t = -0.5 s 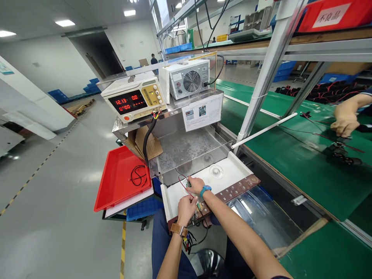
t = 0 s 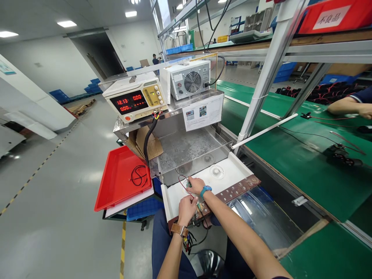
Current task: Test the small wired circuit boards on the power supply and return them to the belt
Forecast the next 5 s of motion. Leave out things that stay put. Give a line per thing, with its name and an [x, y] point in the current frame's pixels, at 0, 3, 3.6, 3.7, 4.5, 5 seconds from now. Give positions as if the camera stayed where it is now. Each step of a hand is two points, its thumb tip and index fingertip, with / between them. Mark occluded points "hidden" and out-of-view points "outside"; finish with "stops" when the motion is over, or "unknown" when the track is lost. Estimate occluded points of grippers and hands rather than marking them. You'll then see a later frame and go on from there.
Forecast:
right hand: [187, 188]/[189, 182] [239, 187]/[238, 180] [197, 178]/[194, 177] stops

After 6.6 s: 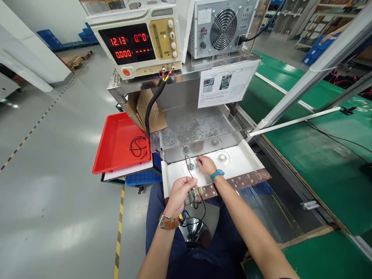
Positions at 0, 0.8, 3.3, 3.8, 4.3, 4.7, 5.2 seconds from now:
small round circuit board with red and black wire: hidden hidden hidden [368, 215] [371, 211] outside outside
right hand: [199, 162]/[196, 161] [199, 162]/[196, 161] [200, 159]/[198, 154] [362, 216]/[365, 209] [364, 207]/[361, 200] [343, 197]/[368, 189] outside

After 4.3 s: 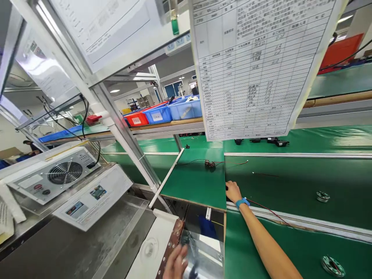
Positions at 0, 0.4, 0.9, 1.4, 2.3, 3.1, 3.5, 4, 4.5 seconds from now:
small round circuit board with red and black wire: [227, 187] [236, 181] [247, 173] [205, 216] outside outside outside outside outside
left hand: [182, 245]/[180, 241] [201, 197]/[204, 201] [201, 199]/[204, 202] [196, 250]/[179, 220] outside outside outside outside outside
right hand: [224, 188]/[222, 185] [218, 190]/[217, 178] [243, 172]/[246, 169] [198, 225]/[195, 214] outside outside outside outside outside

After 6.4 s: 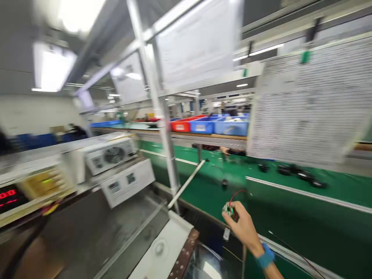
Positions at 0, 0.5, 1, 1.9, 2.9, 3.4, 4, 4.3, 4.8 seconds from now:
small round circuit board with red and black wire: [228, 209] outside outside outside outside outside outside outside outside
right hand: [223, 212]/[224, 208] outside outside outside outside outside outside outside outside

